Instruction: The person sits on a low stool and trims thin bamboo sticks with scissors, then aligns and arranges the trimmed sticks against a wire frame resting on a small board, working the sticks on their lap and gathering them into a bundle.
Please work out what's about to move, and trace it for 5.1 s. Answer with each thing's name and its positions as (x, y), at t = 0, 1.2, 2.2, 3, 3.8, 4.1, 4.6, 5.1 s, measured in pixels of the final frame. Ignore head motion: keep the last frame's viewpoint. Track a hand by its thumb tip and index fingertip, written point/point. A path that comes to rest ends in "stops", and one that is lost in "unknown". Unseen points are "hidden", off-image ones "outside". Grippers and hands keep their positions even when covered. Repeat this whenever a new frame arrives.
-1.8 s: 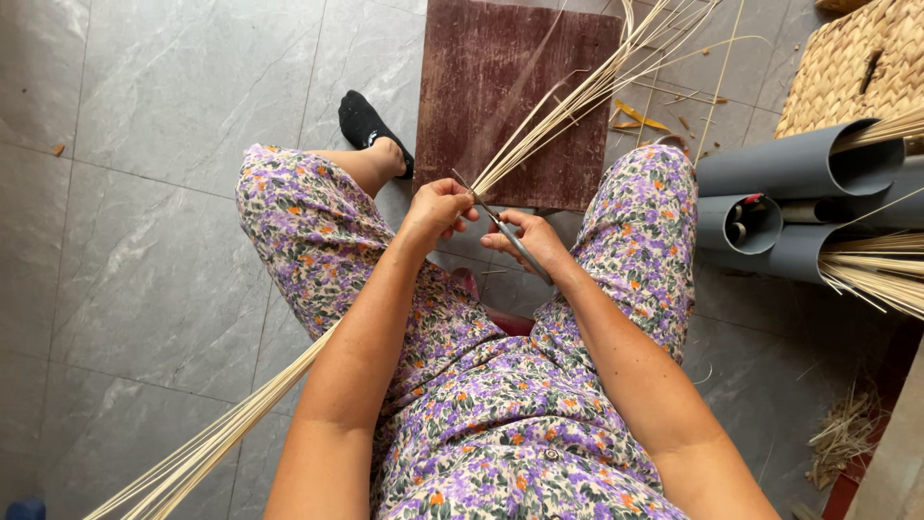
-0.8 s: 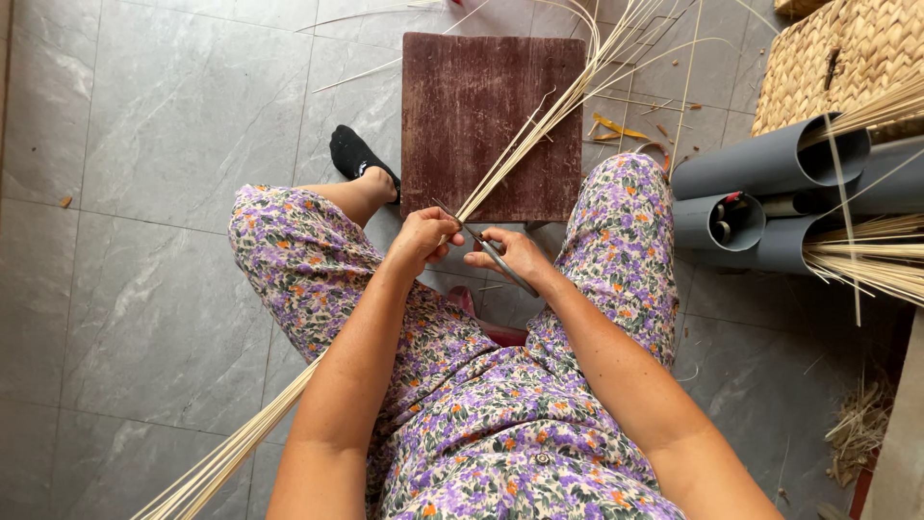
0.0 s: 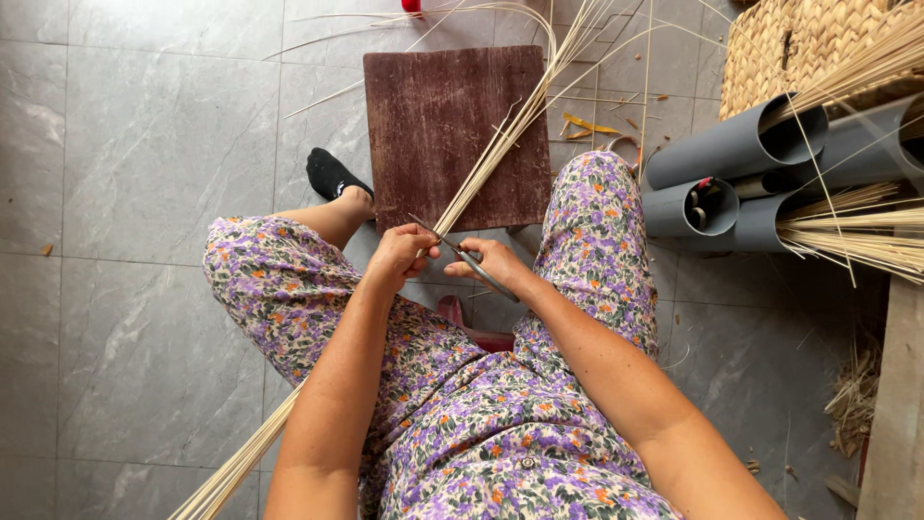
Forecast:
metal scissors: (462, 256) (461, 254) (429, 221) (425, 177) stops
bundle of straight bamboo sticks: (280, 416) (283, 408) (303, 352) (360, 339) (521, 302) (701, 292) outside outside
left hand: (436, 236)/(434, 236) (439, 238)/(434, 241) (320, 223)/(345, 231) (552, 272)/(554, 262) (497, 306)/(495, 299) (510, 269)/(534, 241) (404, 200)/(411, 188) (414, 209)/(422, 200)
right hand: (444, 272)/(458, 261) (444, 271)/(458, 259) (425, 254)/(434, 216) (391, 344)/(374, 323) (569, 341)/(580, 299) (727, 340)/(724, 320) outside outside

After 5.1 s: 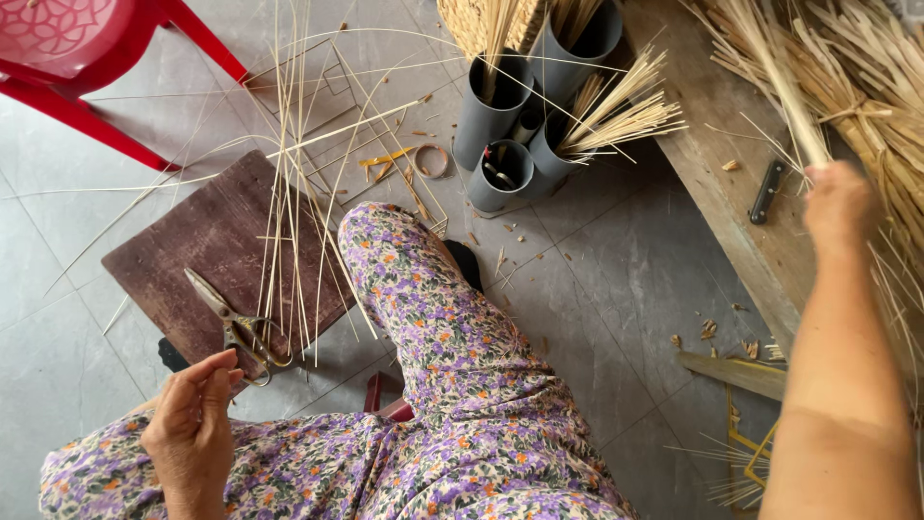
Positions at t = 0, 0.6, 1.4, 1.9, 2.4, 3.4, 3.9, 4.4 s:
bundle of straight bamboo sticks: (817, 156) (866, 158) (797, 191) (626, 70) stops
bundle of wispy, uneven bamboo sticks: (289, 195) (289, 195) (289, 195) (289, 195) (289, 195) (289, 195) (309, 189) (315, 195)
left hand: (220, 370)/(224, 356) (231, 366)/(234, 352) (229, 371)/(233, 357) (226, 370)/(230, 358) (209, 350)/(209, 339) (338, 262)/(289, 268) (325, 247)/(305, 258) (310, 256)/(317, 250)
right hand: (817, 169)/(808, 170) (843, 167)/(831, 175) (781, 204)/(793, 186) (818, 188)/(815, 156) unknown

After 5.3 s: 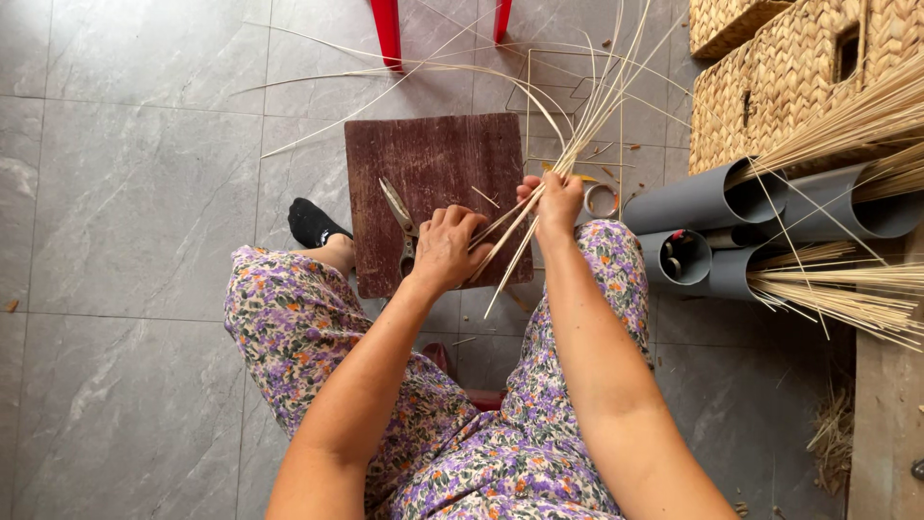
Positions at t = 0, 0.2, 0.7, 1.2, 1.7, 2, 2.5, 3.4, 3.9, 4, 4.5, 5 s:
bundle of wispy, uneven bamboo sticks: (567, 159) (597, 139) (551, 167) (544, 175) (538, 170) (573, 181) (574, 172) (593, 111) (587, 121) (588, 124) (581, 118) (579, 87)
single thin bamboo stick: (790, 243) (790, 243) (790, 243) (753, 175) (767, 261) hidden hidden hidden hidden hidden hidden hidden
single thin bamboo stick: (383, 94) (383, 94) (383, 94) (383, 94) (383, 94) (383, 94) (383, 94) (383, 94) (383, 94) outside outside outside
left hand: (488, 251)/(483, 223) (482, 264)/(479, 229) (523, 258)/(537, 267) (498, 259)/(509, 274) (504, 265)/(517, 270) (540, 275)/(550, 286) (509, 250)/(506, 256) (374, 137)/(374, 122) (366, 114)/(369, 104) (362, 105)/(363, 101) (367, 122)/(377, 123) (421, 47)/(428, 65)
right hand: (552, 165)/(551, 167) (590, 149)/(576, 149) (531, 185)/(520, 197) (765, 170)/(780, 156) (829, 158)/(805, 166) (685, 219)/(655, 215) (562, 197)/(551, 219) (596, 208)/(582, 234) (590, 216)/(577, 243) (592, 216)/(580, 242) (588, 207)/(576, 235) (566, 171)/(551, 200)

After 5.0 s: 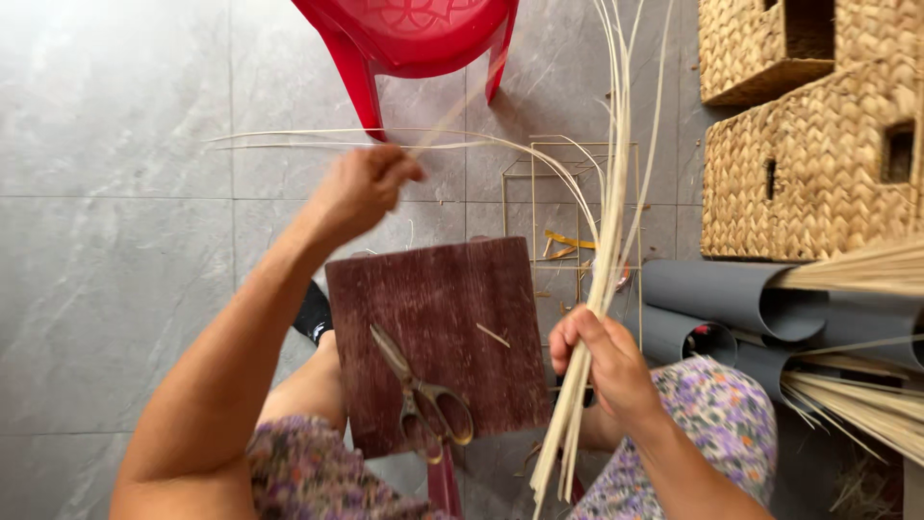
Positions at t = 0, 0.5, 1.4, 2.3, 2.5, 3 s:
bundle of wispy, uneven bamboo sticks: (608, 260) (570, 293) (653, 485) (596, 324) (610, 313) (605, 304)
left hand: (409, 168)/(418, 181) (576, 339)/(568, 339) (602, 444)/(618, 431) (543, 351)/(531, 335) (539, 337)/(528, 324) (520, 317)/(518, 309)
right hand: (585, 311)/(569, 339) (524, 357)/(511, 355) outside (584, 486)/(539, 428) outside/(540, 481) outside/(490, 479)

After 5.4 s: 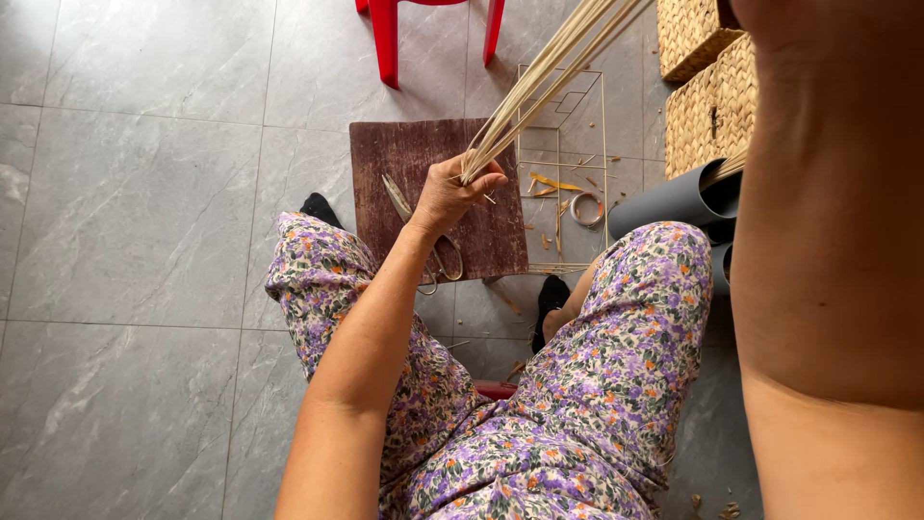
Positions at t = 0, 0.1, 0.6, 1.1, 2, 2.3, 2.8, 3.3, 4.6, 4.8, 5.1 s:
bundle of wispy, uneven bamboo sticks: (556, 61) (554, 62) (550, 72) (507, 158) (495, 193) (494, 194) (493, 193) (493, 192) (487, 188) stops
left hand: (505, 177)/(499, 175) (506, 176)/(500, 175) (498, 181)/(497, 185) (504, 204)/(516, 214) (504, 203)/(519, 204) (504, 203)/(516, 207) (505, 205)/(517, 210) (506, 205)/(515, 210) (501, 203)/(509, 209) stops

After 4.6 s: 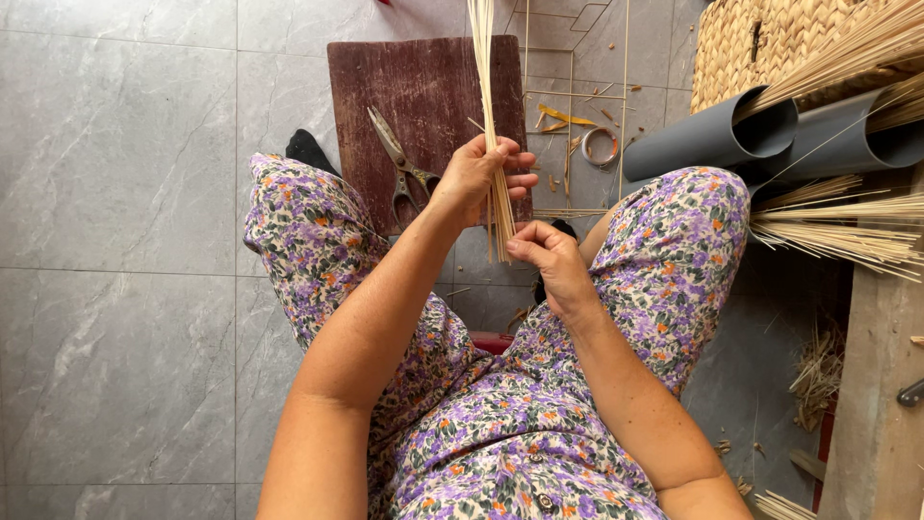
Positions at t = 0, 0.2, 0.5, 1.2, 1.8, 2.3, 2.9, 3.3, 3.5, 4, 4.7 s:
bundle of wispy, uneven bamboo sticks: (488, 123) (485, 124) (484, 124) (566, 97) (574, 52) (561, 40) (526, 111) (526, 112) (516, 98) (522, 82) (517, 88)
left hand: (503, 140)/(512, 147) (500, 137)/(509, 142) (499, 136)/(510, 141) (541, 202)/(552, 219) (500, 149)/(503, 147) (494, 161)/(498, 160) (475, 231)/(479, 252) (472, 232)/(478, 249) (463, 220)/(469, 240) (453, 214)/(462, 234) (451, 212)/(460, 232)
right hand: (514, 244)/(515, 246) (515, 254)/(514, 254) (512, 264)/(512, 263) (546, 112)/(518, 122) (530, 72)/(529, 82) (536, 55)/(528, 75) (503, 109)/(491, 136) (503, 152)/(483, 161) (523, 173)/(517, 162) outside outside

